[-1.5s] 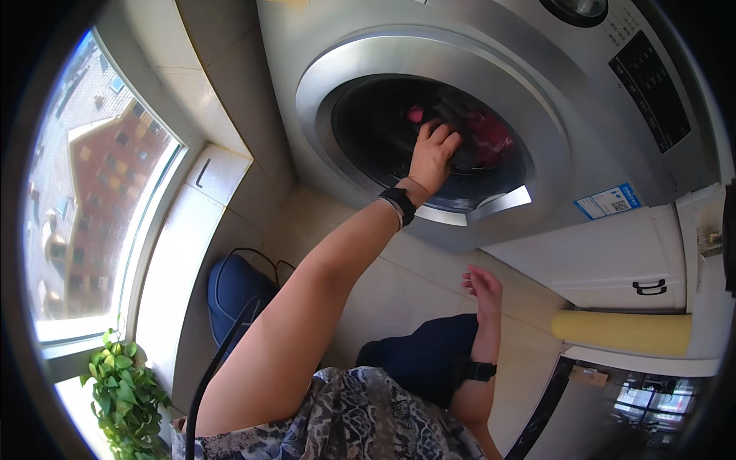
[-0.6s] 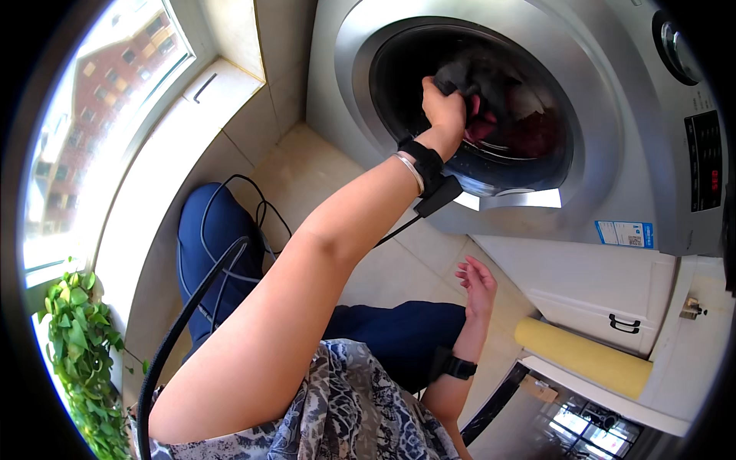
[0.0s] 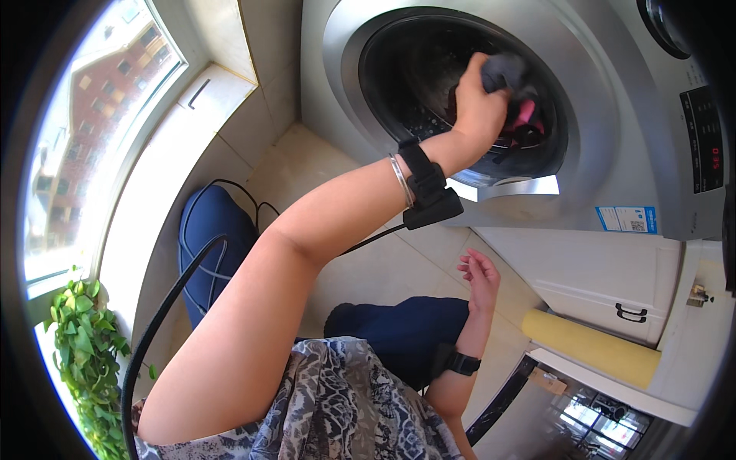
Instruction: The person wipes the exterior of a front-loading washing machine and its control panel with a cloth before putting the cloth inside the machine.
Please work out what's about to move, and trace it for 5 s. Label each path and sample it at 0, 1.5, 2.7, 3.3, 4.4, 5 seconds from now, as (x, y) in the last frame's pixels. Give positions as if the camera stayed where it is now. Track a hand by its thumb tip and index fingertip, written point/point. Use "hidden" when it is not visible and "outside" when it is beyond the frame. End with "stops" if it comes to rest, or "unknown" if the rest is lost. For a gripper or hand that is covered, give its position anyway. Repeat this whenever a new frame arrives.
gray and pink cloth: (509, 90) (473, 143) (530, 156) (494, 178) (521, 165) (515, 160)
left hand: (503, 89)/(494, 65) (462, 131)/(445, 124) (544, 152)/(547, 174) (510, 202)/(506, 180) (541, 190)/(536, 160) (533, 170)/(526, 165)
right hand: (472, 259)/(469, 251) (470, 256)/(467, 249) (466, 250)/(462, 242) (463, 245)/(459, 239) stops

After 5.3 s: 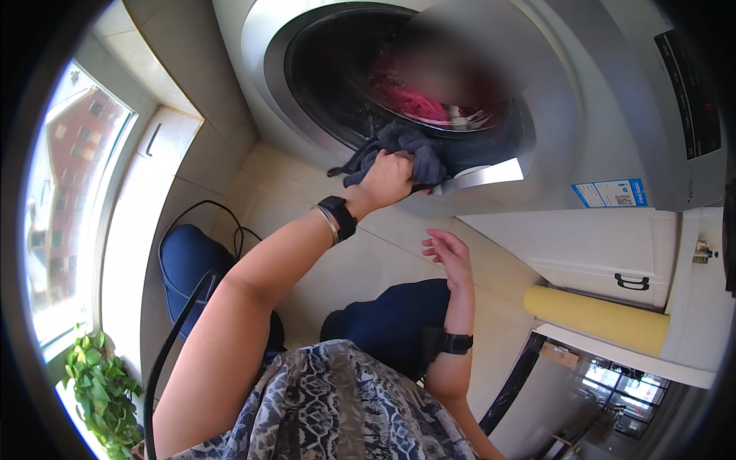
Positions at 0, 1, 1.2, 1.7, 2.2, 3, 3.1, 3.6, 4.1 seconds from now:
gray and pink cloth: (400, 155) (339, 124) (418, 146) (298, 85) (383, 142) (309, 104) (308, 103) (315, 32) (292, 45)
left hand: (417, 184)/(416, 170) (372, 138)/(381, 120) (434, 170)/(438, 154) (318, 111)/(338, 93) (370, 169)/(393, 153) (303, 124)/(324, 112) (301, 125)/(322, 112) (305, 77)/(346, 46) (286, 80)/(320, 43)
right hand: (434, 240)/(429, 232) (430, 247)/(426, 239) (431, 248)/(425, 238) (423, 241)/(417, 234) (422, 239)/(417, 232) stops

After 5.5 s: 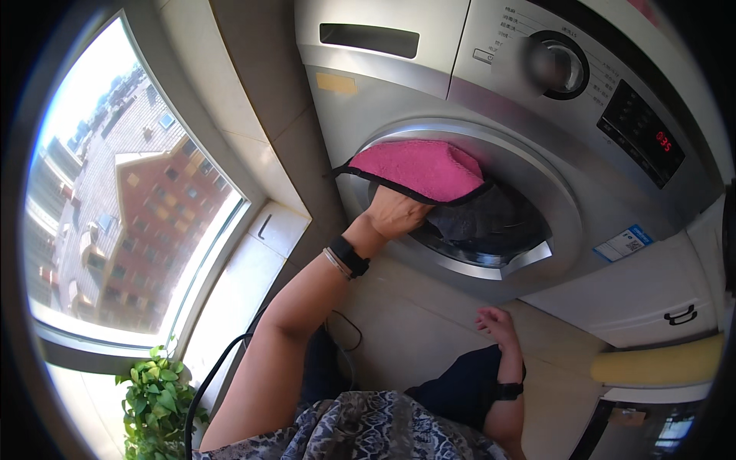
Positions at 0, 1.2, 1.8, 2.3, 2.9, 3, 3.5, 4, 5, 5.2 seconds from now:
gray and pink cloth: (435, 187) (537, 231) (539, 221) (468, 161) (425, 245) (445, 252) (369, 172) (437, 239) (430, 184) (475, 197)
left hand: (424, 199)/(443, 184) (537, 252)/(551, 241) (534, 250)/(561, 229) (464, 186)/(480, 148) (429, 260)/(421, 239) (440, 270)/(441, 246) (384, 190)/(398, 175) (432, 249)/(445, 228) (423, 180)/(432, 167) (460, 172)/(480, 167)

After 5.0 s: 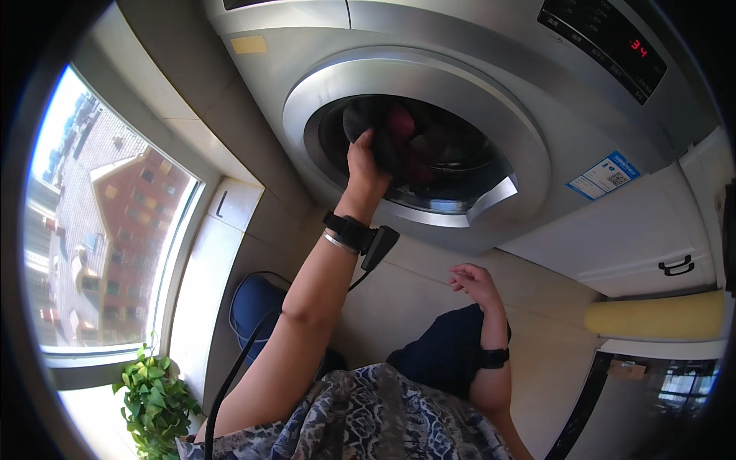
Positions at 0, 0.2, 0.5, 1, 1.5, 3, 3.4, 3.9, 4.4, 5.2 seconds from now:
gray and pink cloth: (382, 132) (426, 137) (486, 168) (383, 179) (410, 199) (431, 246) (473, 252) (388, 228) (288, 152) (281, 178)
left hand: (373, 128)/(382, 114) (405, 112)/(429, 104) (489, 179)/(492, 177) (397, 196)/(401, 177) (408, 220)/(432, 198) (422, 233)/(434, 227) (456, 238)/(469, 235) (365, 210)/(379, 207) (281, 134)/(291, 130) (261, 165)/(277, 158)
right hand: (457, 275)/(452, 271) (462, 279)/(457, 274) (465, 281)/(460, 276) (464, 279)/(458, 274) (461, 280)/(456, 275) (481, 340)/(478, 331) (482, 336)/(477, 326) (479, 322)/(475, 315) (473, 306)/(468, 300) (440, 275)/(436, 268)

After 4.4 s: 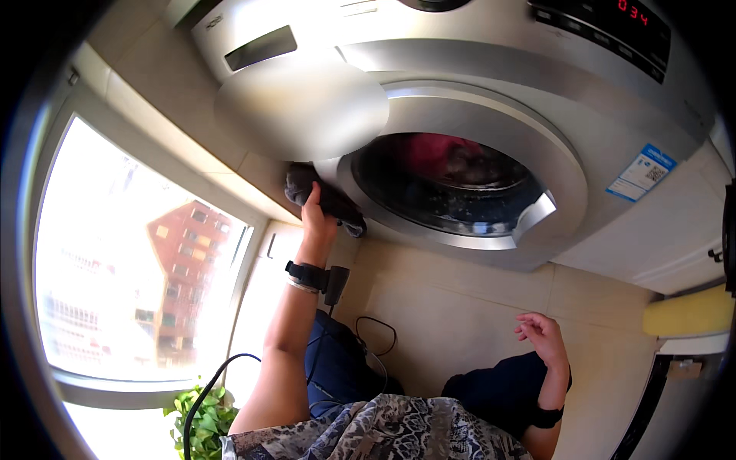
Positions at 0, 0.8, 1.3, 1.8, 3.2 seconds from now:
gray and pink cloth: (324, 198) (320, 225) (321, 237) (392, 282) (411, 320)
left hand: (314, 182)/(324, 176) (299, 214)/(313, 205) (312, 276)/(319, 242) (371, 299)/(390, 262) (406, 245)/(423, 214)
right hand: (524, 326)/(519, 320) (488, 299)/(483, 293) (423, 315)/(411, 292) (414, 326)/(417, 290) (425, 316)/(422, 303)

